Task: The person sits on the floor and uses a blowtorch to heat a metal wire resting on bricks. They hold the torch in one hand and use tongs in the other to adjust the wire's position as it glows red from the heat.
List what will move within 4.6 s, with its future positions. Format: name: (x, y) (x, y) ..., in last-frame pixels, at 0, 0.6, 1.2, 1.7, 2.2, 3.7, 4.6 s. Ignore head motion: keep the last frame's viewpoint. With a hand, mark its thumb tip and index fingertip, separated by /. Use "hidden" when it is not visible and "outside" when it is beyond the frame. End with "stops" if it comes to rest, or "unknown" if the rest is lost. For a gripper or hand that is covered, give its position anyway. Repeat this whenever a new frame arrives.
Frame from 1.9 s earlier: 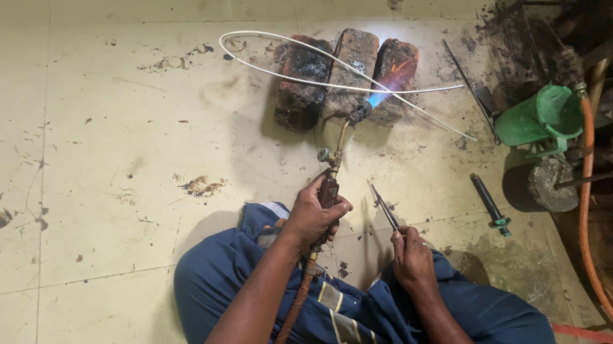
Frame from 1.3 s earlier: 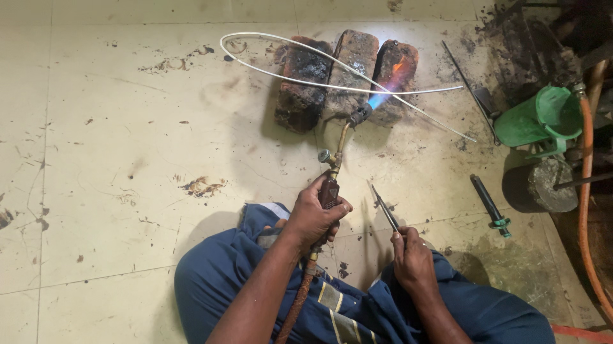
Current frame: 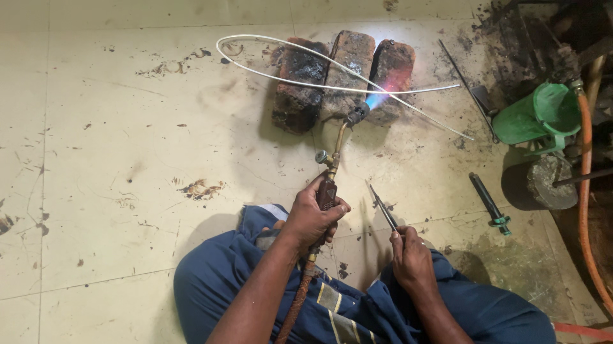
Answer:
brass gas blowtorch: (332, 172) (334, 172) (333, 171) (333, 171) (330, 171) (320, 180) (326, 172)
metal tongs: (385, 211) (387, 212) (386, 212) (386, 211) (387, 212) (469, 136) (418, 168)
looped silver wire: (342, 89) (342, 89) (342, 89) (342, 89) (342, 89) (342, 89) (337, 70)
left hand: (348, 207)/(340, 187) (348, 207)/(340, 184) (348, 208)/(336, 177) (347, 208)/(333, 174) (345, 207)/(334, 180) (338, 214)/(329, 198) (343, 208)/(333, 186)
right hand: (395, 234)/(398, 231) (396, 235)/(399, 232) (395, 235)/(399, 232) (395, 235)/(400, 232) (395, 234)/(400, 231) (472, 154)/(476, 149) (433, 181)/(441, 189)

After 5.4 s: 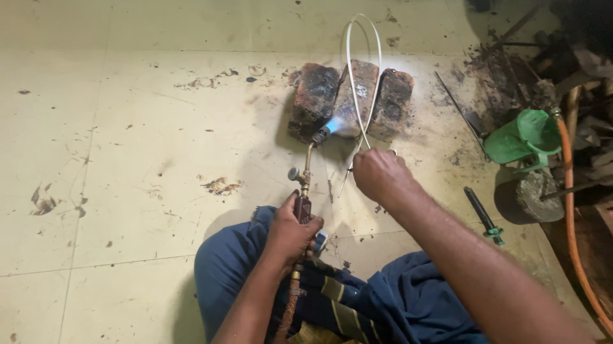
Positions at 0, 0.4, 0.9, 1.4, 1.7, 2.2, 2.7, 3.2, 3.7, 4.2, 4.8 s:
metal tongs: (352, 169) (353, 163) (353, 155) (404, 217) (381, 222) (377, 226) stops
looped silver wire: (355, 99) (359, 84) (357, 93) (351, 96) stops
left hand: (320, 222)/(305, 198) (319, 221)/(309, 212) (326, 228)/(301, 196) (327, 219)/(306, 185) (323, 213)/(299, 179) (321, 213)/(296, 179) (321, 208)/(296, 174) (323, 207)/(297, 173) (324, 210)/(297, 175) (324, 210)/(296, 176) (325, 215)/(297, 180)
right hand: (369, 160)/(367, 175) (348, 122)/(350, 136) (375, 164)/(379, 169) (419, 239)/(410, 244) (394, 244)/(391, 250) (389, 249)/(387, 253) stops

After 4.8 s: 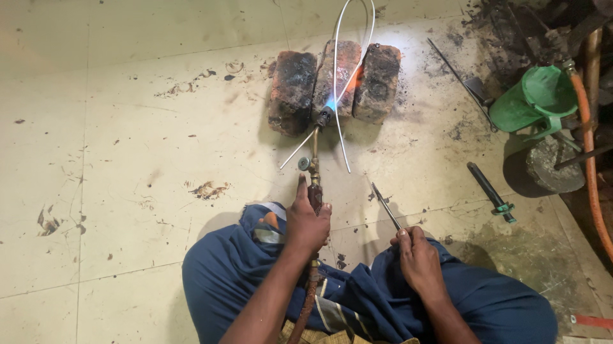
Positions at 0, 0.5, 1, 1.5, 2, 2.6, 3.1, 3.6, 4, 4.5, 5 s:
brass gas blowtorch: (315, 177) (317, 186) (318, 186) (318, 186) (317, 185) (318, 176) (318, 169) (319, 162) (316, 154) (318, 145) (316, 159)
left hand: (329, 204)/(297, 171) (330, 214)/(300, 182) (329, 215)/(300, 183) (329, 215)/(300, 182) (329, 214)/(298, 182) (329, 207)/(301, 176) (332, 197)/(302, 164) (332, 190)/(304, 158) (330, 182)/(302, 151) (332, 173)/(313, 147) (330, 188)/(304, 157)

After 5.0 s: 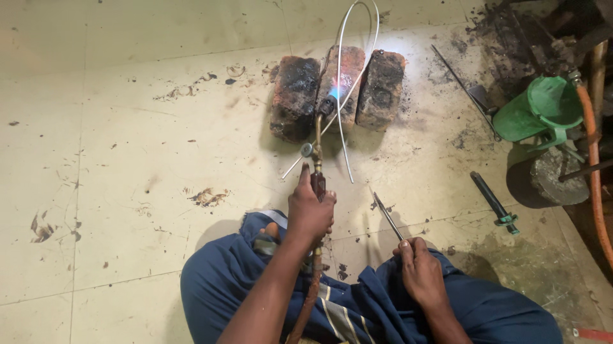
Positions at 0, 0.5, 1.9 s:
brass gas blowtorch: (317, 165) (314, 185) (314, 218)
left hand: (331, 194)/(304, 162) (326, 215)/(299, 182) (321, 248)/(292, 208)

